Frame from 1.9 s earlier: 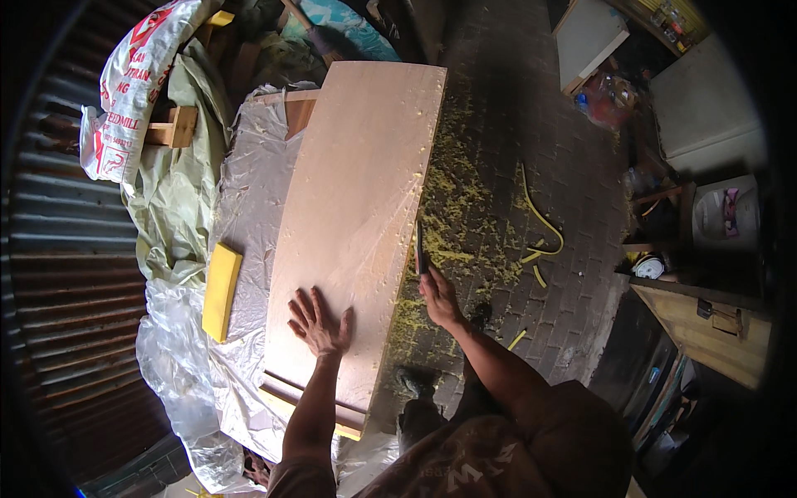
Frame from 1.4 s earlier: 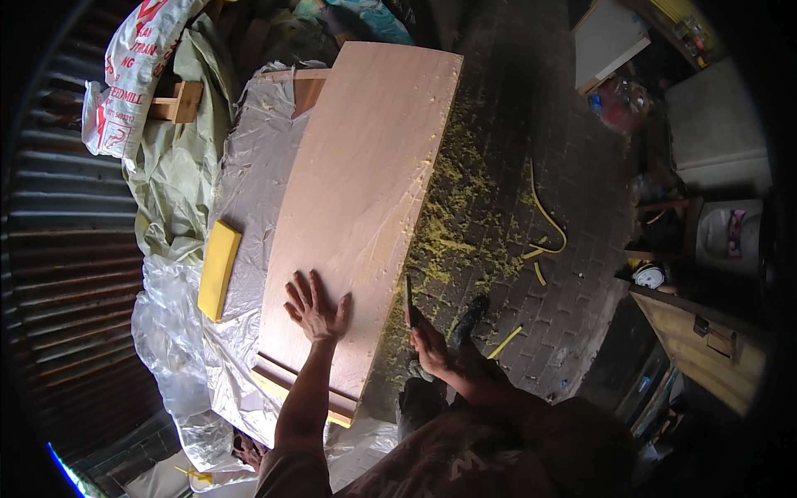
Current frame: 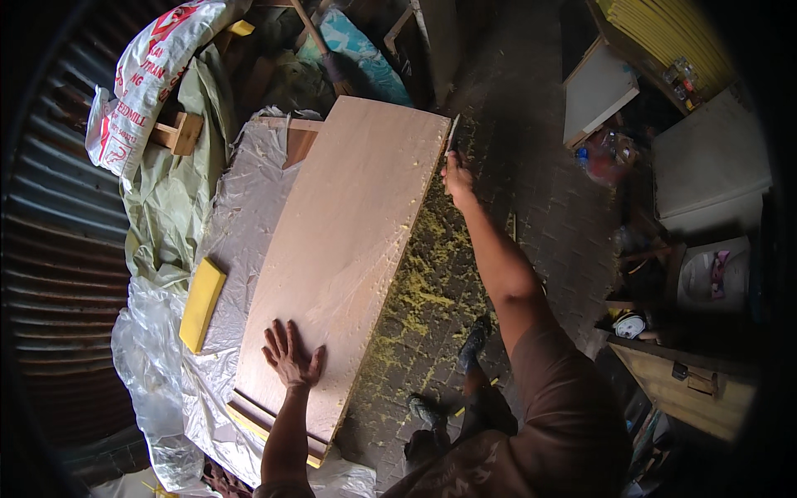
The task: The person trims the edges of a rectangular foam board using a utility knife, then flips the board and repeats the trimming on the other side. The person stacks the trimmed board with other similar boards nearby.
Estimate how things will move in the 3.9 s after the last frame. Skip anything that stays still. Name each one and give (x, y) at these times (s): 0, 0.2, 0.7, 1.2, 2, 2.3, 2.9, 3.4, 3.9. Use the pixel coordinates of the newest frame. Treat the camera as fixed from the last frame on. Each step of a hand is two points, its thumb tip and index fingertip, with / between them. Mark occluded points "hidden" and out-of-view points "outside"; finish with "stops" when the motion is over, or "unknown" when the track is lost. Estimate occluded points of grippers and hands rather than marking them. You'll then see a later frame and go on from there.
wooden-handled wire brush with red label: (451, 139) (421, 214) (423, 234) (425, 229) hidden hidden (534, 224) (564, 188) hidden
left hand: (323, 348)/(287, 321) (316, 360)/(279, 336) (317, 357)/(281, 334) (318, 351)/(282, 326) (529, 284)/(510, 242) (372, 426)/(346, 441) (345, 421)/(320, 438) (382, 258)/(345, 270) (405, 173)/(368, 174)
right hand: (446, 155)/(445, 154) (425, 221)/(418, 215) (429, 250)/(421, 244) (426, 248)/(418, 242) (601, 286)/(596, 288) (577, 293)/(573, 294) (535, 233)/(534, 238) (564, 196)/(564, 207) (605, 228)/(601, 235)

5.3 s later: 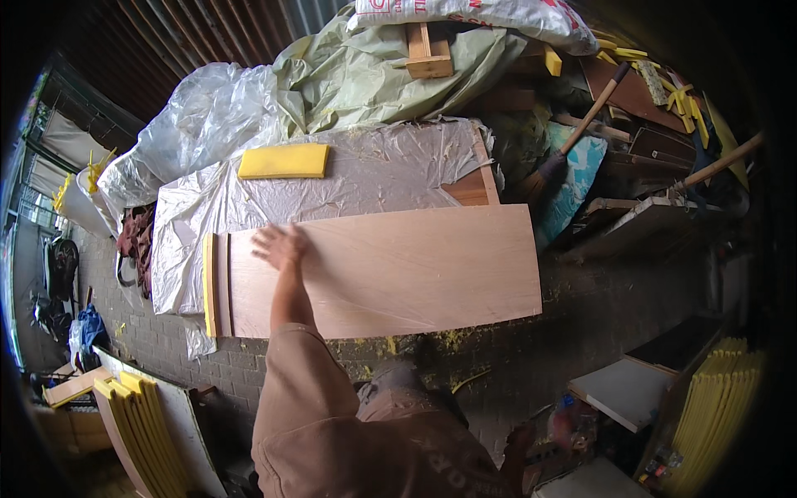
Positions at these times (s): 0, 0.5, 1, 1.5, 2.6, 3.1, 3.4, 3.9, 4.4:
plywood board with yellow foam backing: (380, 273) (380, 273) (380, 273) (380, 273) (356, 273) (351, 272) (340, 273) (347, 271) (354, 278)
wooden-handled wire brush with red label: hidden (573, 354) (558, 288) (562, 305) (517, 181) (467, 209) (346, 235) (303, 225) (285, 200)
left hand: (296, 224)/(267, 226) (487, 360)/(505, 333) (396, 299)/(391, 271) (481, 307)/(506, 285) (363, 342)/(332, 343) (311, 331)/(310, 330) (299, 331)/(305, 328) (292, 331)/(302, 329) (283, 331)/(297, 326)
right hand: (531, 422)/(523, 424) (563, 363)/(565, 362) (558, 286)/(550, 291) (563, 316)/(556, 315) (515, 207)/(516, 206) (469, 239)/(478, 230) (362, 265)/(367, 250) (305, 249)/(310, 238) (421, 231)/(435, 218)

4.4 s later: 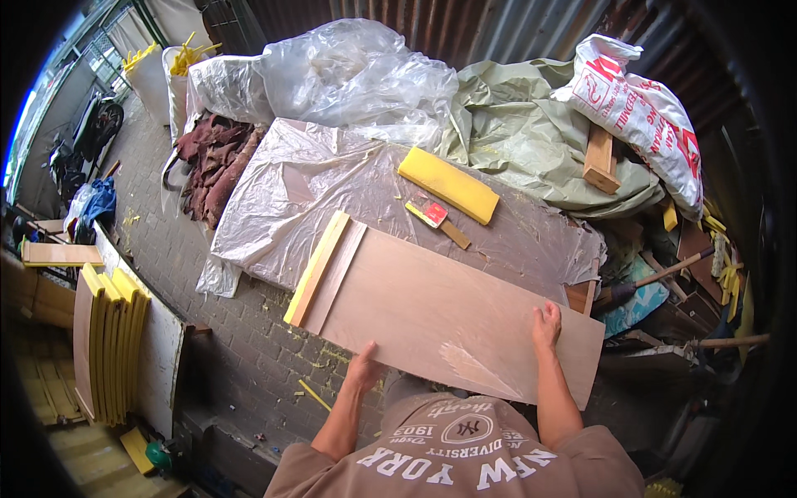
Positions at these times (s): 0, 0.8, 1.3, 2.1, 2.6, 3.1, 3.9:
plywood board with yellow foam backing: (442, 311) (498, 289) (597, 296) (588, 401) (599, 395) (650, 403) (686, 424)
left hand: (374, 341)/(381, 338) (384, 350)/(388, 345) (523, 360)/(522, 331) (635, 319)/(628, 316) (657, 298)/(644, 292) (654, 350)/(642, 347) (676, 374)/(670, 379)
right hand: (535, 310)/(547, 303) (500, 388)/(529, 371) (589, 442)/(622, 441) (599, 466)/(603, 467) (617, 450)/(623, 447) (674, 442)/(675, 442) (694, 444)/(695, 443)

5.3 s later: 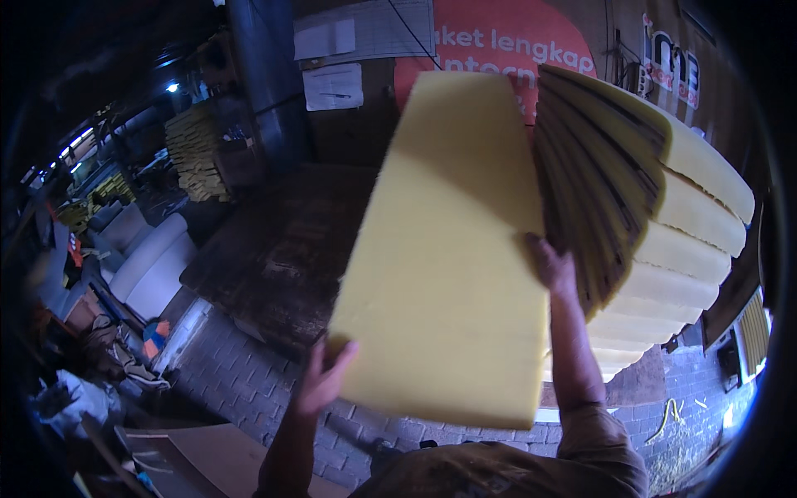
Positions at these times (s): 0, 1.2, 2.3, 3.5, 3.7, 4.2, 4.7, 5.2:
plywood board with yellow foam backing: (451, 243) (513, 229) (501, 238) (402, 260) (402, 260) hidden hidden hidden
left hand: (349, 340)/(349, 331) (457, 267)/(434, 251) (445, 331)/(436, 300) (479, 430)/(475, 422) (494, 452)/(491, 446) (606, 432)/(598, 431) (662, 417)/(657, 412) (665, 426)/(658, 424)
right hand: (531, 239)/(542, 223) (557, 216)/(572, 210) (549, 313)/(575, 298) (558, 489)/(555, 491) (584, 484)/(580, 486) outside outside unknown

